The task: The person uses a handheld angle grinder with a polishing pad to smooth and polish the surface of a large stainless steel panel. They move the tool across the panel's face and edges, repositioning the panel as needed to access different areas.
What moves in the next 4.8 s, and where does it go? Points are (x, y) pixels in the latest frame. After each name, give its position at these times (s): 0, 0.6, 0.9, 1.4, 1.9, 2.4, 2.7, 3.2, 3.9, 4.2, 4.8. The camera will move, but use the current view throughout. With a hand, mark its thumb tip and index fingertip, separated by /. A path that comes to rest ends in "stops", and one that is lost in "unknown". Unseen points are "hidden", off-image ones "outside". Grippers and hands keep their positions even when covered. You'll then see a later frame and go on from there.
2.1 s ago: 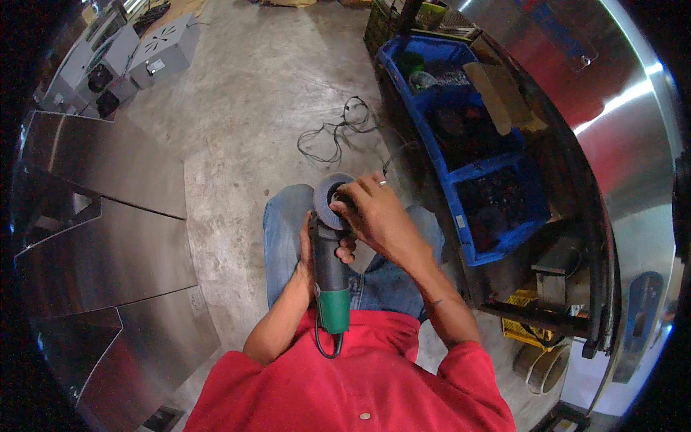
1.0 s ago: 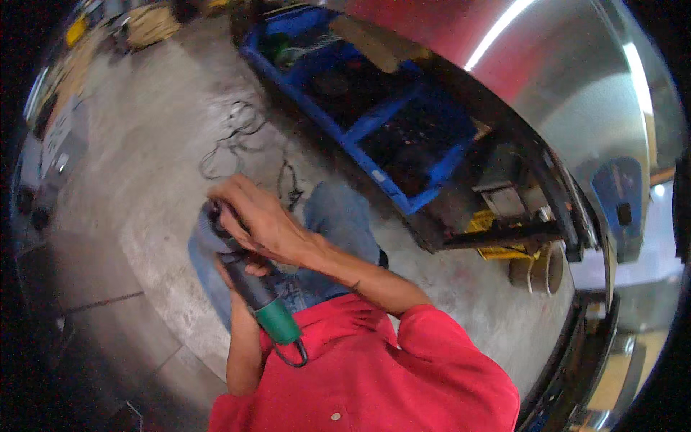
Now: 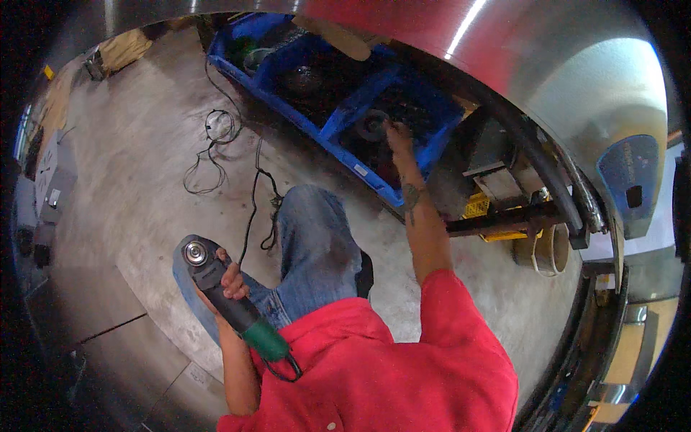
green and black angle grinder: (232, 305) (233, 311) (238, 298) (247, 290) (227, 339) hidden hidden hidden hidden hidden hidden
red polishing pad: hidden hidden hidden (410, 156) (179, 229) hidden hidden hidden hidden hidden hidden
left hand: (199, 285)/(220, 252) (189, 275)/(213, 261) (190, 266)/(219, 255) (187, 268)/(227, 248) (164, 271)/(208, 252) (28, 233)/(43, 163) unknown
right hand: (381, 120)/(382, 121) (380, 139)/(389, 127) (397, 165)/(395, 151) (413, 160)/(414, 141) (172, 200)/(188, 178) unknown

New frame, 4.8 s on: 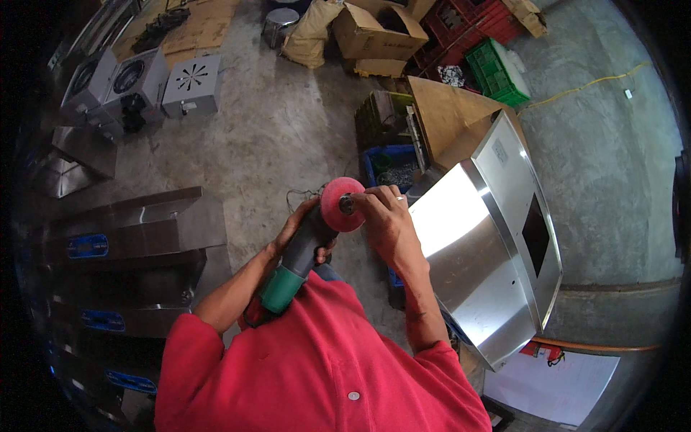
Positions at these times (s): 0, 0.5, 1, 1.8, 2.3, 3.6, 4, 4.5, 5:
green and black angle grinder: (301, 253) (300, 252) (300, 254) (300, 256) (316, 256) (297, 272) stops
red polishing pad: (343, 204) (343, 204) (344, 206) (343, 208) (353, 203) (334, 220) (332, 223) (334, 224) (338, 218)
small metal lock nut: (347, 203) (347, 204) (347, 206) (347, 209) hidden (338, 226) (335, 231) (337, 231) hidden
left hand: (311, 194)/(338, 227) (311, 195)/(337, 228) (312, 199)/(336, 233) (311, 201)/(338, 233) (312, 204)/(341, 209) (302, 213)/(333, 243) (298, 214)/(327, 248) (302, 214)/(328, 251) (295, 207)/(325, 237)
right hand: (366, 212)/(353, 198) (362, 211)/(356, 201) (353, 211)/(358, 202) (353, 212)/(358, 201) (365, 217)/(356, 200) (346, 232)/(343, 222) (341, 229)/(344, 219) (343, 236)/(345, 225) (350, 232)/(348, 221)

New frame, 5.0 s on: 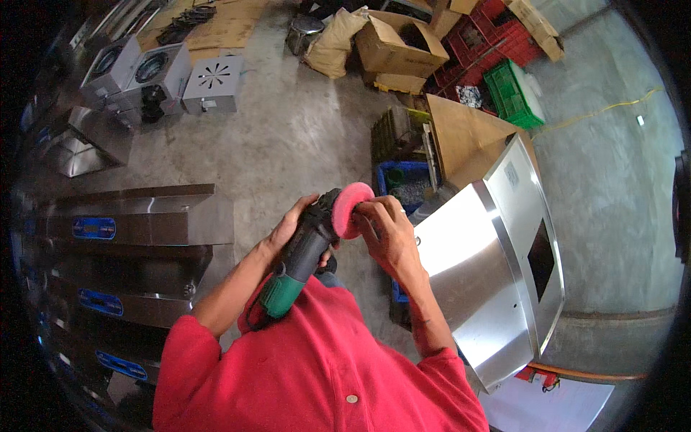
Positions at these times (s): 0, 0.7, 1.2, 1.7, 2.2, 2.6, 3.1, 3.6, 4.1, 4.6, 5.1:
green and black angle grinder: (302, 257) (313, 257) (318, 274) (420, 189) (471, 227) (459, 219) (412, 226) (317, 275) (294, 281) (315, 255) (346, 232)
red polishing pad: (352, 211) (374, 229) (378, 232) (464, 148) (509, 215) (498, 234) (447, 269) (331, 323) (310, 324) (342, 287) (370, 265)
left hand: (312, 194)/(337, 228) (323, 204)/(343, 209) (316, 238)/(333, 225) (445, 156)/(428, 138) (501, 182)/(528, 202) (470, 34)/(466, 29) (413, 181)/(422, 201) (315, 230)/(340, 257) (303, 225)/(302, 263) (310, 197)/(324, 237) (495, 230)/(508, 239)
right hand: (362, 223)/(362, 210) (392, 240)/(400, 211) (371, 260)/(364, 240) (384, 222)/(419, 197) (462, 214)/(470, 222) (455, 197)/(461, 219) (417, 199)/(420, 229) (325, 289)/(288, 313) (299, 305)/(301, 305) (327, 280)/(315, 292) (357, 256)/(344, 262)

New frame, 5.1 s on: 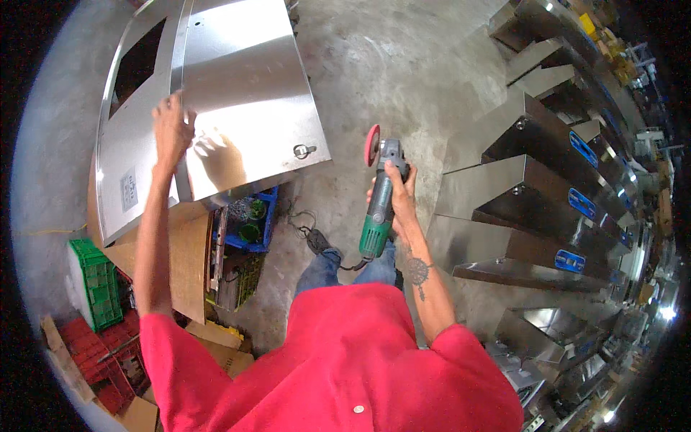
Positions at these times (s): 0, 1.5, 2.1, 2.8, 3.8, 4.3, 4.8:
green and black angle grinder: (382, 197) (342, 200) stops
red polishing pad: (371, 145) (336, 160) (334, 160) (333, 153) (337, 158) (335, 157) (334, 149)
left hand: (189, 115)/(180, 95) (159, 113)/(147, 98) stops
right hand: (388, 163)/(396, 163) (338, 168)/(357, 165) (337, 169)/(356, 166) (336, 167)/(357, 160) (337, 169)/(359, 165) (335, 167)/(358, 162) (335, 165)/(359, 157)

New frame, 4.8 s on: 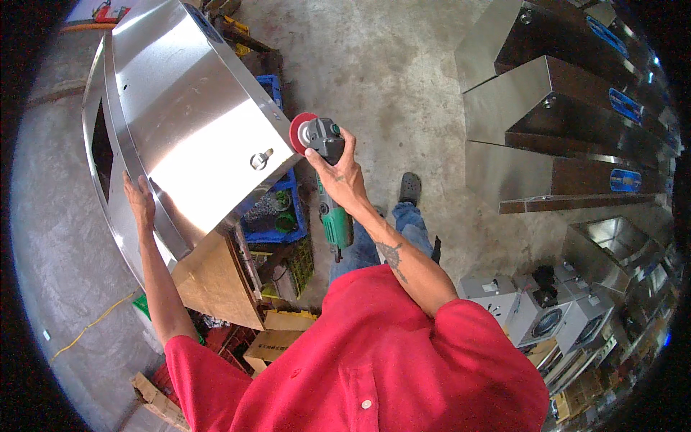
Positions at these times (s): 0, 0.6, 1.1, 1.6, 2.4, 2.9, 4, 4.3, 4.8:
green and black angle grinder: (331, 183) (339, 173) (350, 187) (313, 197) (305, 196) (299, 200) (308, 191) (308, 191) (303, 194)
red polishing pad: (304, 134) (316, 132) (340, 146) (322, 147) (320, 146) (312, 147) (325, 145) (323, 145) (317, 147)
left hand: (140, 176)/(124, 170) (140, 175)/(125, 170) (138, 173)/(124, 167) (139, 140)/(121, 134) (133, 132)/(116, 123) stops
right hand: (309, 153)/(339, 128) (318, 145)/(345, 129) (343, 156)/(368, 151) (322, 165)/(348, 161) (315, 165)/(345, 162) (306, 171)/(341, 163) (320, 160)/(349, 161) (319, 159)/(347, 159) (314, 164)/(343, 161)

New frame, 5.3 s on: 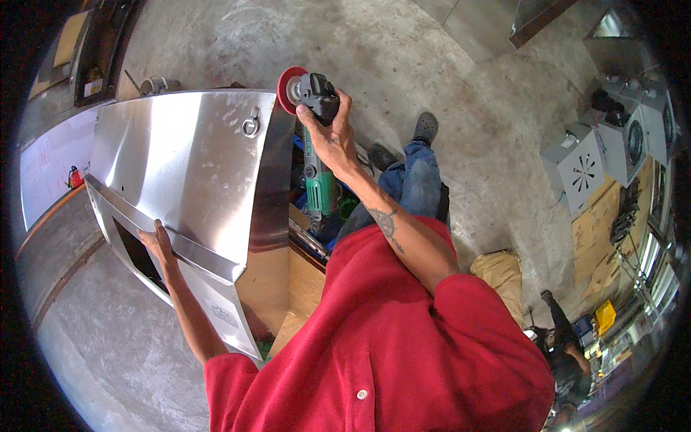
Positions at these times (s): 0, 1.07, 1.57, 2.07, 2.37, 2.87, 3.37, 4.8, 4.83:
green and black angle grinder: (317, 146) (364, 137) (379, 108) (355, 72) (344, 76) (357, 79) (356, 81) (323, 81) (324, 82)
red polishing pad: (293, 90) (334, 86) (329, 69) (305, 38) (296, 49) (316, 63) (318, 61) (282, 62) (283, 62)
left hand: (156, 219)/(136, 225) (158, 227)/(141, 233) (423, 154)/(393, 145) (234, 271)/(224, 259) (207, 322)/(195, 325) (168, 322)/(159, 324) (157, 329)/(150, 329) (175, 310)/(167, 312) (175, 310)/(167, 312)
right hand: (300, 109)/(331, 88) (350, 95)/(366, 91) (360, 79)/(367, 66) (341, 66)/(342, 41) (331, 73)/(328, 46) (347, 82)/(336, 51) (343, 83)/(336, 43) (305, 94)/(306, 41) (306, 94)/(306, 42)

